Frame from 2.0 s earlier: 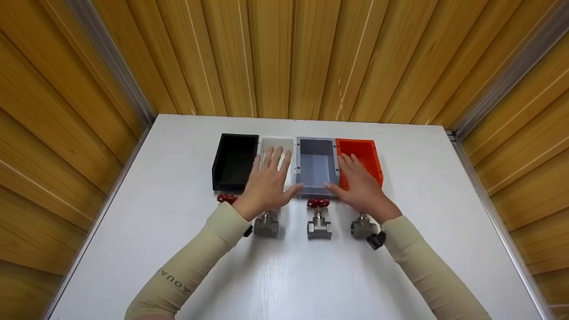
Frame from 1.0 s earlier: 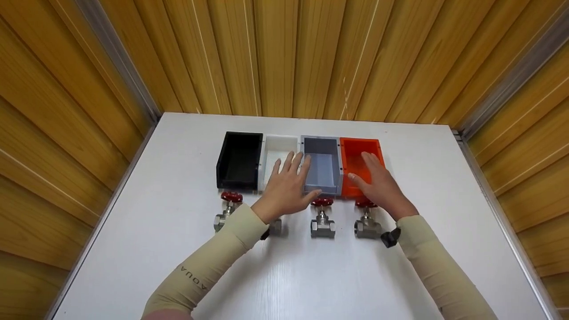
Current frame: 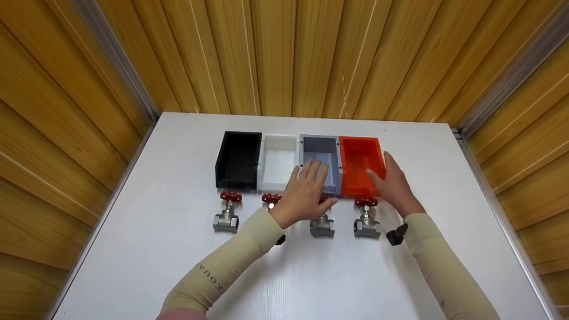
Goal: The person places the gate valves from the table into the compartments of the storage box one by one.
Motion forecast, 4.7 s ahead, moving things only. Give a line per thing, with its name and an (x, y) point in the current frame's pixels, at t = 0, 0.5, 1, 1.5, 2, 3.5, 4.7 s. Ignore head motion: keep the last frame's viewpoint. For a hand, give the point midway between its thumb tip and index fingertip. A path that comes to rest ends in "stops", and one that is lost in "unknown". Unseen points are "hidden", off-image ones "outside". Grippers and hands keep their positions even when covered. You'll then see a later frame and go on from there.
left hand: (336, 186) (343, 190) (348, 193) (353, 196) (358, 201) (369, 221) (366, 218)

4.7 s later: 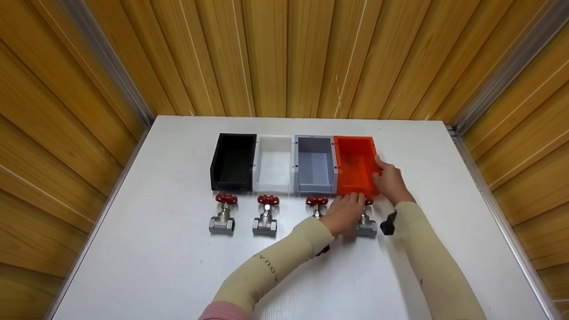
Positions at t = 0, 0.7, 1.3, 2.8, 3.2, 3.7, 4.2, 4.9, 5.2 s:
steel gate valve with red handwheel: (366, 220) (367, 220) (365, 220) (362, 197) (361, 188) (359, 181) (359, 178) (359, 173) (359, 171)
left hand: (362, 217) (362, 218) (362, 218) (361, 200) (361, 191) (360, 184) (361, 181) (360, 175) (359, 173)

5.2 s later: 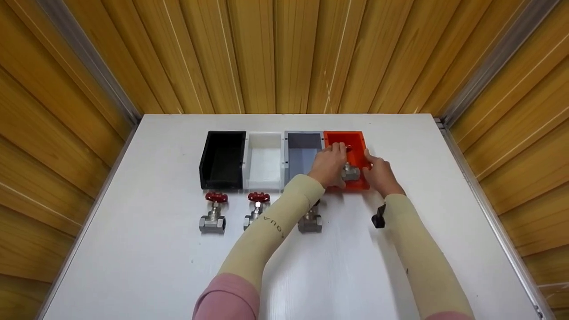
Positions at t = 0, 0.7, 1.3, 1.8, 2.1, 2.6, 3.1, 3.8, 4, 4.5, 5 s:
left hand: (349, 167) (349, 164) (349, 162) (349, 162) (349, 163) (347, 161) (347, 160) (348, 155) (348, 158) (348, 163) (343, 164)

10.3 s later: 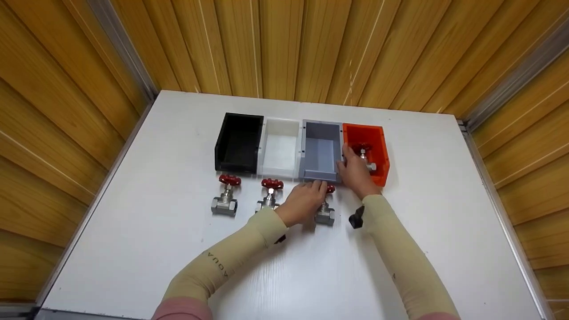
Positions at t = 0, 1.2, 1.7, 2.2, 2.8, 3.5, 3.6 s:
steel gate valve with red handwheel: (325, 207) (326, 195) (327, 185) (328, 177) (327, 169) (327, 163) (327, 162)
left hand: (323, 196) (325, 196) (326, 187) (329, 178) (327, 172) (328, 162) (328, 162)

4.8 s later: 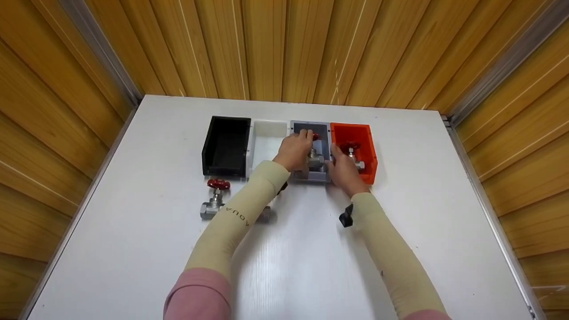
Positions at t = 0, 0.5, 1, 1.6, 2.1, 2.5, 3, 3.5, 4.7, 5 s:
left hand: (314, 153) (314, 154) (313, 154) (315, 150) (316, 152) (311, 154) (304, 156) (294, 159) (279, 175) (278, 181)
right hand: (333, 154) (333, 154) (333, 155) (333, 154) (333, 155) (333, 155) (332, 150) (324, 148) (299, 153) (296, 154)

